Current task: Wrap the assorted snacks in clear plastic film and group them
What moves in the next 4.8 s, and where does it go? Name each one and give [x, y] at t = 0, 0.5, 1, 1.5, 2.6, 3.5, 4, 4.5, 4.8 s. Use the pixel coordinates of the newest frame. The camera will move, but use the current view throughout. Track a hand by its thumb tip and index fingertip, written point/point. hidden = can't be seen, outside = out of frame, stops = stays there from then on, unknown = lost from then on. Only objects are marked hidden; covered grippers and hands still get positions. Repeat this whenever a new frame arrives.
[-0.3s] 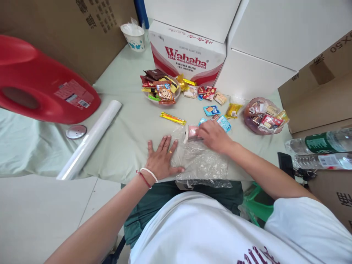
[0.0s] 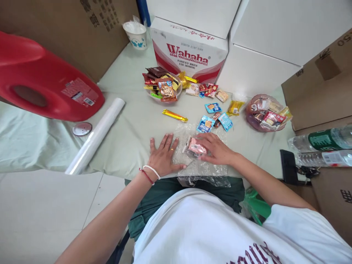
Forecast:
clear plastic film sheet: [202, 157] [202, 158] [201, 156] [201, 153] [192, 156] [195, 159] [202, 159] [198, 160] [197, 157]
pink snack packet: [197, 147] [206, 127] [206, 107] stops
red snack packet: [211, 90] [211, 90] [211, 90] [211, 90] [191, 147] [194, 151] [206, 150] [191, 155] [196, 154]
left hand: [184, 162]/[178, 140] [180, 155]/[176, 138] [183, 160]/[173, 139] [178, 155]/[173, 137] [182, 160]/[172, 138] [161, 150]/[156, 145] [181, 152]/[178, 138] [177, 152]/[174, 138] [164, 182]/[178, 168]
right hand: [197, 158]/[193, 143] [206, 131]/[204, 124] [197, 155]/[191, 141] [211, 101]/[211, 96] [199, 147]/[191, 145] [194, 161]/[191, 144] [207, 156]/[202, 142] [192, 163]/[188, 146] [210, 193]/[206, 168]

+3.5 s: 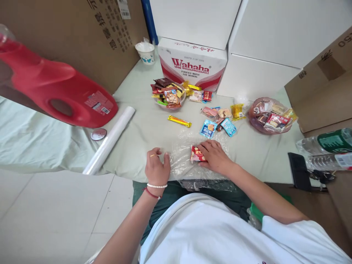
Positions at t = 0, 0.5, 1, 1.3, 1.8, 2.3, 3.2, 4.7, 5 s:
clear plastic film sheet: [199, 161] [206, 161] [202, 163] [201, 159] [198, 151] [198, 151] [196, 153] [189, 152] [192, 149]
red snack packet: [198, 153] [210, 152] [195, 157] [200, 155] [200, 155] [199, 154] [192, 153] [189, 152] hidden
left hand: [166, 152]/[162, 148] [186, 155]/[182, 141] [181, 154]/[179, 141] [170, 183]/[183, 170] [175, 149]/[174, 150] [188, 168]/[199, 159] [185, 157]/[189, 153] [198, 171]/[205, 163] [170, 177]/[176, 172]
right hand: [199, 163]/[196, 147] [211, 158]/[206, 144] [196, 165]/[193, 149] [214, 195]/[209, 170] [222, 157]/[217, 156] [205, 137]/[202, 131] [197, 164]/[189, 153] [191, 150]/[190, 150] [176, 162]/[184, 151]

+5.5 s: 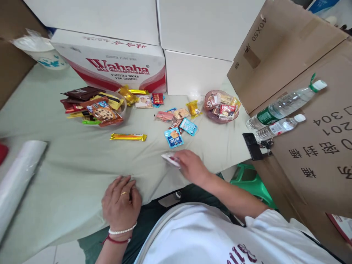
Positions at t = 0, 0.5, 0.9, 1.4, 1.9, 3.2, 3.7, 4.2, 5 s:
clear plastic film sheet: [172, 160] [204, 121] [223, 99] stops
dark brown and white snack packet: [172, 160] [203, 122] [222, 100] stops
clear plastic film sheet: hidden hidden hidden hidden [189, 91] [163, 165] [175, 171] [161, 148] [165, 154]
left hand: [133, 187]/[135, 182] [133, 187]/[137, 179] [132, 188]/[136, 180] [131, 191]/[136, 184] [128, 195]/[131, 191] [135, 176]/[135, 179] [175, 190]/[173, 180] [119, 190]/[119, 188] [155, 150]/[154, 155]

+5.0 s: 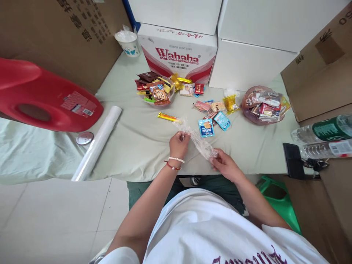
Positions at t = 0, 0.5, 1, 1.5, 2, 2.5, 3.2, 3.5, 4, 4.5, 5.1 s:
clear plastic film sheet: [197, 139] [198, 140] [196, 152] [195, 153] [187, 151] [187, 156] [197, 154] [200, 153] [194, 153] stops
beige cracker packet: [218, 106] [218, 106] [218, 106] [218, 106] [218, 106] [218, 106] [218, 106] [218, 106] [215, 107] [220, 106] [226, 106]
left hand: [189, 134]/[188, 138] [194, 142]/[191, 144] [186, 141]/[185, 144] [174, 141]/[174, 144] [163, 146]/[155, 145] [168, 161]/[165, 152] [187, 151]/[180, 137] [182, 152]/[177, 139] stops
right hand: [211, 156]/[212, 151] [200, 148]/[202, 141] [193, 148]/[194, 148] [212, 141]/[207, 143] [205, 141]/[204, 144] [205, 141]/[204, 144] [214, 144]/[214, 147] [225, 142]/[225, 145] [220, 111]/[215, 103] unknown

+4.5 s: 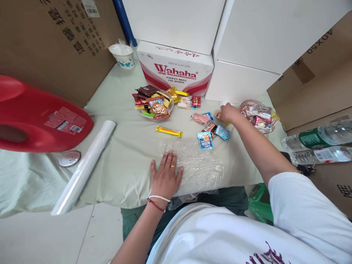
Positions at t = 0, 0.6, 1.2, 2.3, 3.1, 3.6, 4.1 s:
pink snack packet: [200, 118] [200, 115] [190, 164] [187, 166] [187, 166] hidden hidden
clear plastic film sheet: [195, 167] [195, 166] [191, 171] [194, 171] [191, 173] [189, 172] [192, 176]
blue biscuit packet: [205, 141] [205, 141] [205, 141] [206, 139] [188, 164] [188, 165] [191, 165]
left hand: [180, 168]/[177, 154] [180, 167]/[176, 153] [176, 168]/[176, 154] [176, 169]/[174, 155] [176, 170]/[175, 156] [168, 169]/[171, 158] [169, 195]/[176, 187]

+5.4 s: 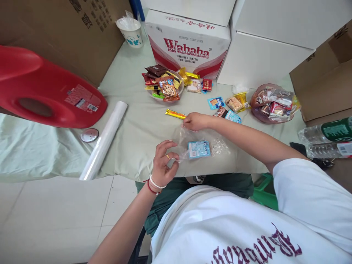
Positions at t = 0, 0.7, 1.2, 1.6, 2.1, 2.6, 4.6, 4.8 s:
left hand: [176, 160]/[179, 161] [169, 141]/[164, 135] [190, 151]/[193, 148] [167, 145]/[168, 142] [203, 155]/[202, 147] [200, 158]/[205, 149] [175, 153]/[177, 150] [175, 153]/[176, 151]
right hand: [182, 128]/[188, 133] [192, 130]/[194, 128] [198, 144]/[191, 146] [200, 158]/[189, 156] [204, 165]/[199, 164] [216, 141]/[217, 143] [296, 74]/[291, 82] [280, 93]/[278, 92]

